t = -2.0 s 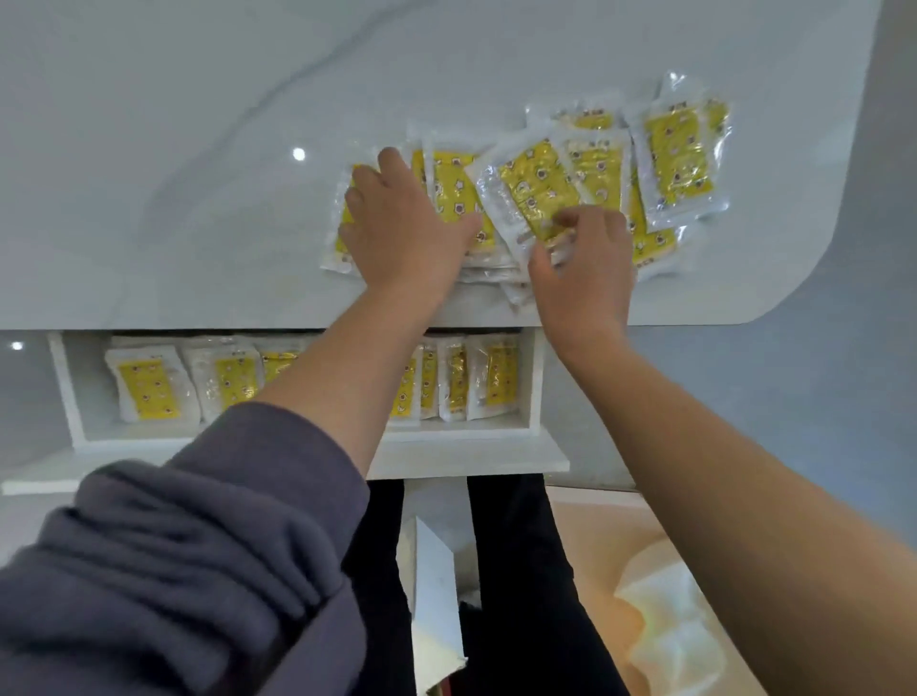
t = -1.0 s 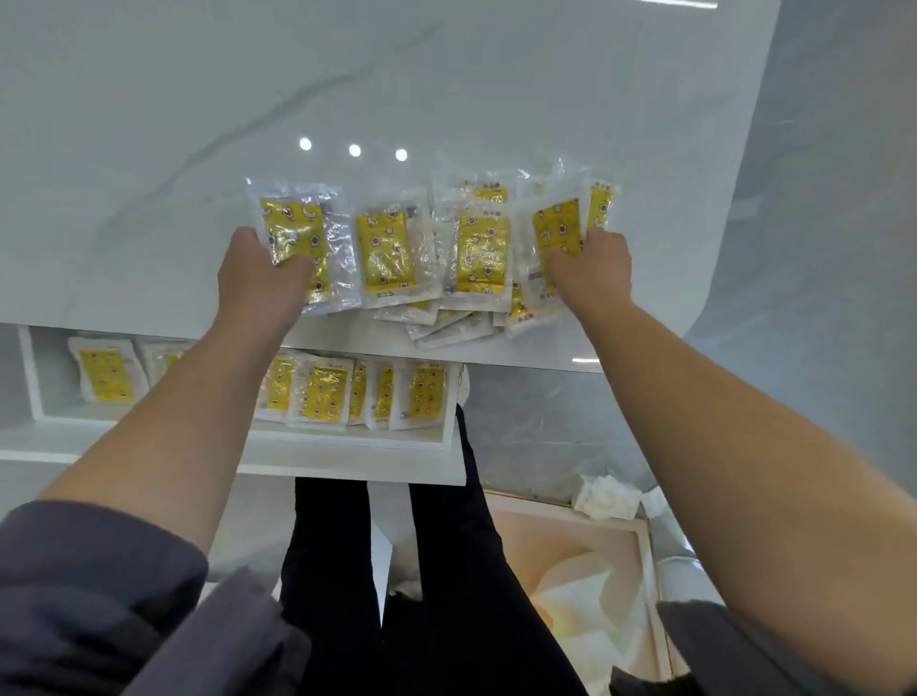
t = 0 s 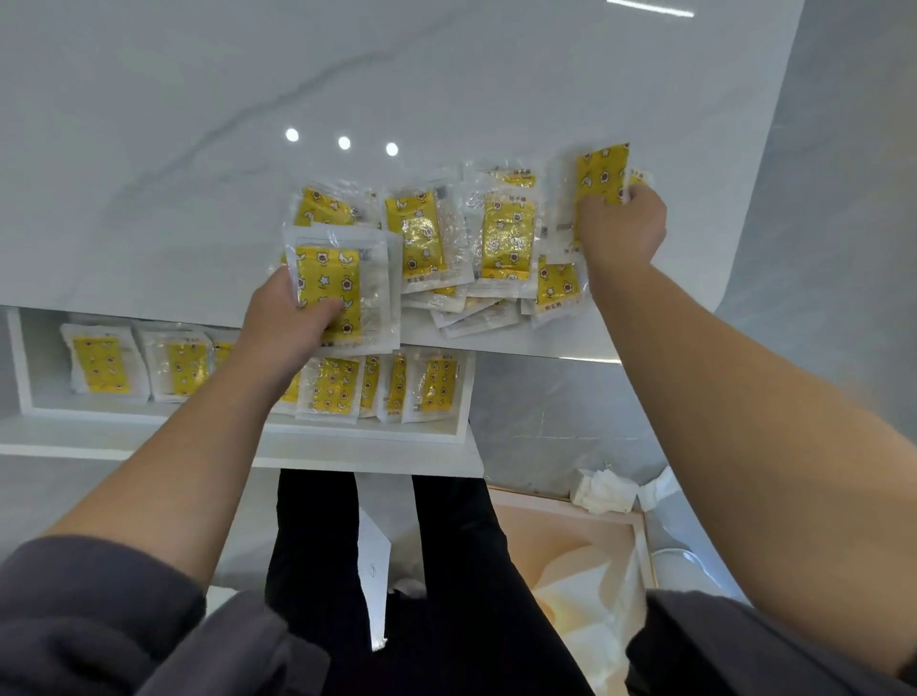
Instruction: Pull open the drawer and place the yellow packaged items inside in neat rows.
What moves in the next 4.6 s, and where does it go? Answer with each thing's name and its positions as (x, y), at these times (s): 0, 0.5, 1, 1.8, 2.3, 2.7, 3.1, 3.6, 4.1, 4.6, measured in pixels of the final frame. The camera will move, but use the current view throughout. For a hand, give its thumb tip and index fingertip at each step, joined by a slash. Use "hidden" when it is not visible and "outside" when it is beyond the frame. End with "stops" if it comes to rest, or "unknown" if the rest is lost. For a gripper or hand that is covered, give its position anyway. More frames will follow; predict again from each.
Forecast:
yellow packet bunch in clear wrappers: (338, 291) (170, 378) (166, 366) (89, 355) stops
yellow packet in clear wrapper: (603, 179) (374, 330) (283, 376) (172, 366) (165, 358) stops
yellow packet bunch in clear wrappers: (330, 212) (330, 212) (330, 212) (330, 212) (330, 212) (330, 212) (327, 230) (296, 243) (383, 239) (377, 241)
yellow packet in clear wrapper: (559, 280) (559, 280) (559, 280) (559, 280) (559, 280) (559, 280) (544, 253) (568, 261) (554, 269) (550, 280)
left hand: (341, 294)/(333, 282) (170, 386)/(168, 368) (159, 369)/(139, 347) (62, 367)/(57, 365) (102, 357)/(87, 377) (302, 279)/(274, 257) (359, 240)/(268, 208) (318, 231)/(264, 225) (396, 223)/(356, 223) (383, 223)/(362, 219)
right hand: (592, 209)/(608, 208) (385, 340)/(383, 354) (268, 377)/(308, 367) (174, 372)/(184, 365) (215, 370)/(224, 395) (369, 317)/(368, 337) (525, 274)/(569, 249) (534, 273)/(579, 271) (552, 265)/(565, 272) (529, 273)/(584, 279)

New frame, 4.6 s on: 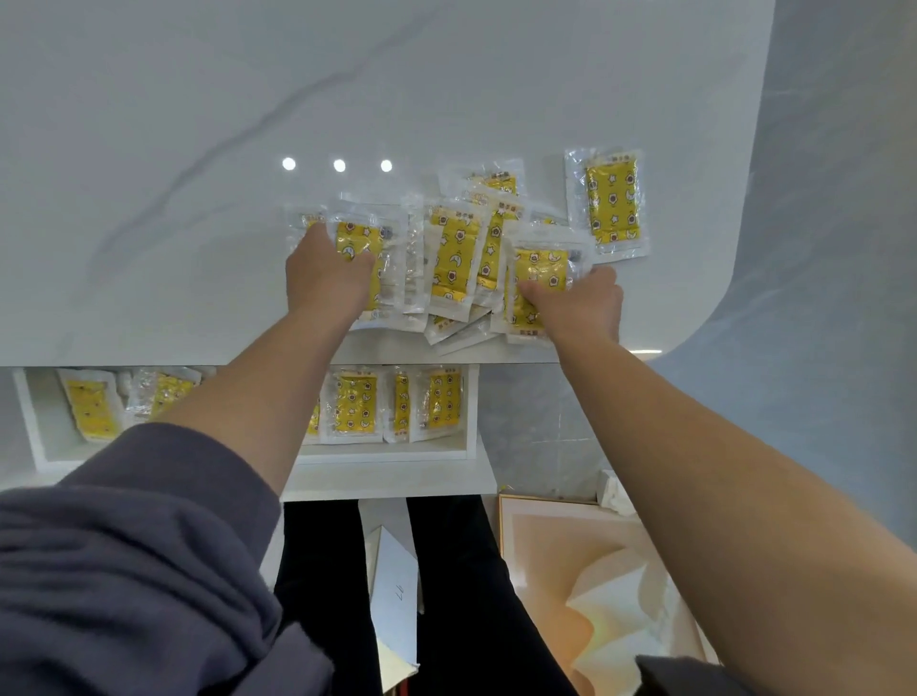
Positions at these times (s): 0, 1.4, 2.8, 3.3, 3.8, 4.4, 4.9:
yellow packet bunch in clear wrappers: (361, 263) (308, 339) (299, 409) (187, 413) (201, 410) (209, 404) hidden
yellow packet in clear wrapper: (545, 283) (550, 286) (402, 394) (267, 409) (259, 407) (257, 414) (283, 425)
left hand: (363, 244)/(342, 242) (314, 321)/(305, 310) (295, 400)/(280, 390) (178, 404)/(175, 395) (195, 427)/(178, 359) (191, 416)/(209, 365) (229, 410)/(234, 408)
right hand: (520, 278)/(579, 278) (539, 278)/(564, 301) (399, 401)/(407, 398) (254, 411)/(290, 389) (274, 412)/(270, 368) (240, 409)/(227, 366) (281, 409)/(277, 398)

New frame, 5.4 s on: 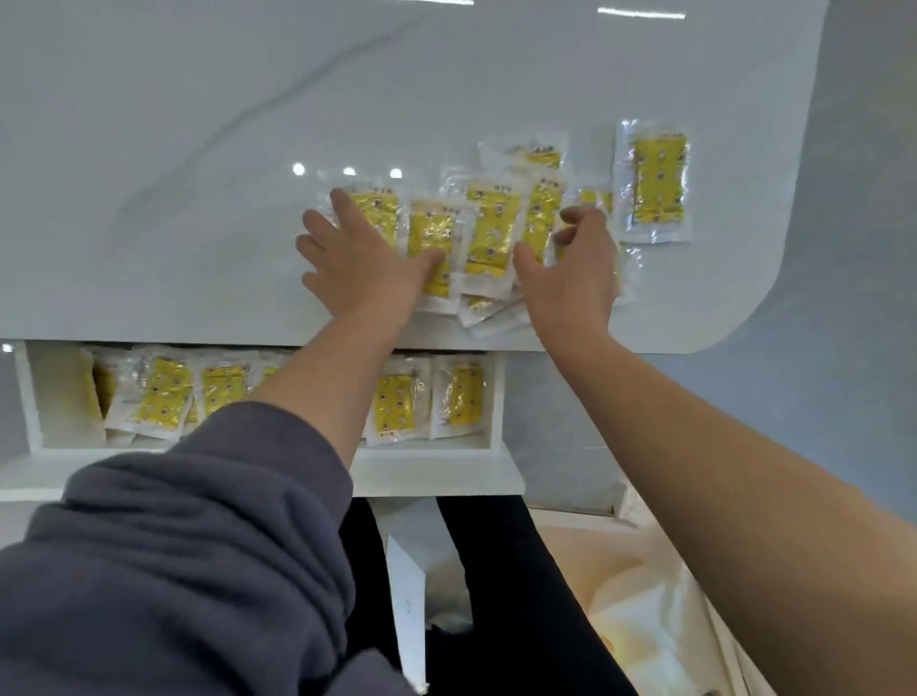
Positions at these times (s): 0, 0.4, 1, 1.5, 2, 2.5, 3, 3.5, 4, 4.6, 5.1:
yellow packet bunch in clear wrappers: (372, 220) (414, 240) (407, 241) (377, 272) (320, 387) (292, 394) (213, 396) (110, 400) (103, 396) (107, 401) (96, 390)
yellow packet bunch in clear wrappers: (490, 232) (498, 227) (520, 222) (530, 238) (439, 390) (406, 403) (324, 396) (220, 402) (231, 403) (231, 403) (211, 397)
left hand: (440, 250)/(336, 193) (459, 257)/(387, 224) (439, 265)/(370, 241) (415, 283)/(386, 282) (341, 399)/(314, 389) (295, 402)/(276, 391) (184, 403)/(168, 416) (117, 383)/(119, 326) (125, 360)/(120, 347) (133, 356)/(127, 326) (138, 385)/(145, 371)
right hand: (520, 241)/(560, 213) (508, 225)/(527, 237) (543, 220)/(555, 221) (549, 241)/(563, 240) (450, 390)/(461, 383) (413, 411)/(422, 410) (330, 409)/(355, 395) (185, 365)/(185, 341) (161, 354)/(177, 348) (177, 354)/(180, 352) (205, 395)/(208, 377)

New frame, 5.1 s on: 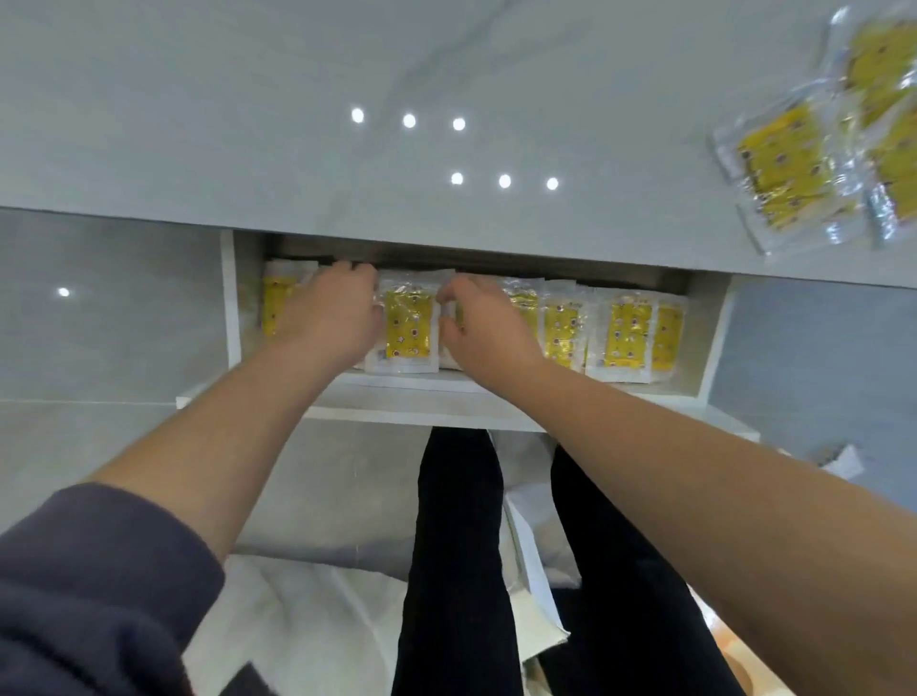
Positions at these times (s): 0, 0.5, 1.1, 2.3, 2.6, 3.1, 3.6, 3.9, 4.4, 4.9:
yellow packet bunch in clear wrappers: (787, 164) (787, 164) (802, 159) (614, 326) (524, 345) (539, 333) (418, 315) (410, 322) (416, 323) (421, 330)
yellow packet in clear wrapper: (898, 161) (898, 161) (897, 166) outside (680, 355) (674, 350) (516, 329) (499, 330) (491, 331) (492, 333)
yellow packet in clear wrapper: outside outside outside (875, 262) (649, 350) (640, 343) hidden hidden hidden hidden
left hand: (370, 297)/(367, 285) (773, 214)/(718, 188) (848, 177)/(763, 112) (671, 331)/(622, 320) (574, 349)/(518, 342) (553, 335)/(533, 347) (406, 317)/(395, 334) (407, 321)/(355, 279) (424, 328)/(427, 258) (458, 337)/(447, 260)
right hand: (445, 312)/(438, 294) (822, 218)/(808, 204) (913, 151)/outside outside (696, 350)/(709, 345) (689, 348)/(698, 354) (534, 328)/(549, 340) (520, 330)/(547, 290) (486, 319)/(486, 263) (500, 332)/(508, 274)

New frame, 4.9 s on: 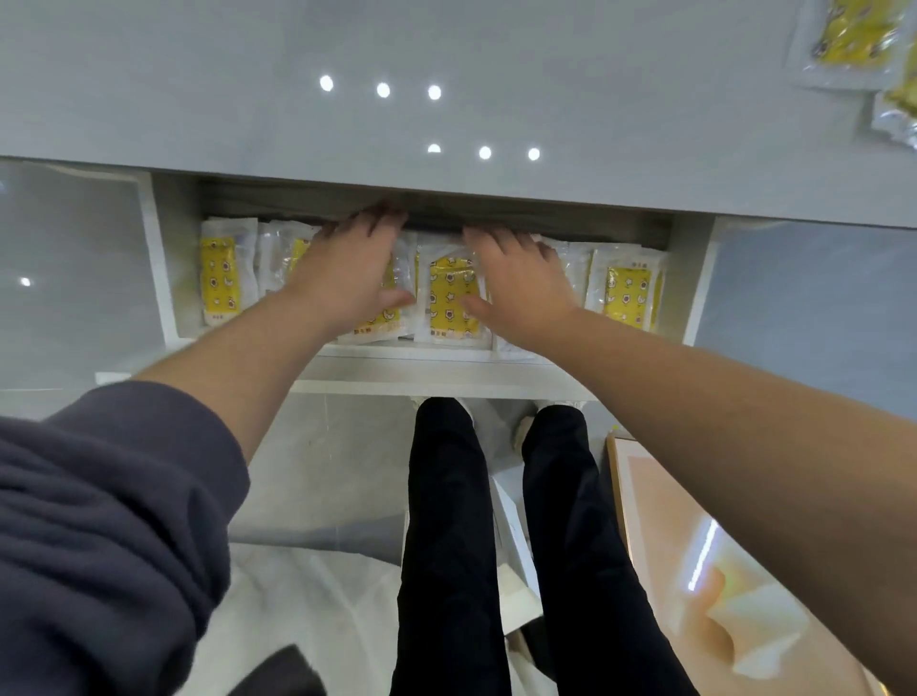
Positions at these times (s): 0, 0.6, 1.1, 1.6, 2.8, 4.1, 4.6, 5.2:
yellow packet in clear wrapper: (853, 34) (853, 34) outside (782, 63) (550, 296) (577, 298) (583, 300) (518, 301)
yellow packet in clear wrapper: (901, 98) (901, 98) (900, 71) (891, 107) (620, 306) (648, 305) (655, 312) (581, 309)
left hand: (415, 298)/(400, 212) (789, 100)/(760, 68) (887, 22)/outside (797, 79)/(777, 78) (543, 312)/(553, 222) (585, 305)/(566, 236) (577, 299)/(570, 211) (532, 265)/(498, 232)
right hand: (462, 292)/(469, 227) (875, 96)/(902, 49) (914, 62)/outside (903, 108)/outside (592, 319)/(589, 231) (627, 311)/(605, 234) (599, 309)/(598, 229) (552, 272)/(559, 240)

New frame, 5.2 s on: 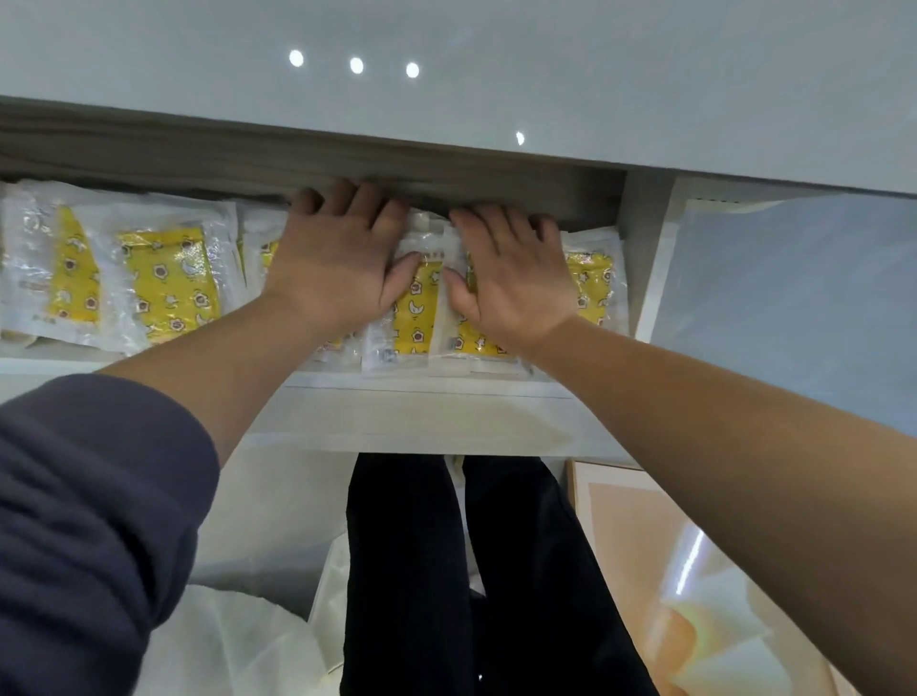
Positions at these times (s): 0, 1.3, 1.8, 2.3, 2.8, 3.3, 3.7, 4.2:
yellow packet in clear wrapper: (411, 303) (409, 317) (409, 317) (410, 313) (397, 310) (412, 320) (387, 315) (394, 290)
left hand: (417, 253)/(381, 208) (423, 218)/(400, 232) (417, 225)/(401, 226) (377, 214)/(364, 208) (313, 268)/(343, 229) (355, 270)/(351, 231) (283, 344)/(307, 211) (228, 347)/(248, 222)
right hand: (448, 264)/(466, 221) (445, 226)/(447, 239) (443, 230)/(443, 234) (424, 231)/(420, 234) (364, 227)/(370, 236) (383, 271)/(379, 226) (327, 298)/(360, 257) (399, 358)/(378, 231)

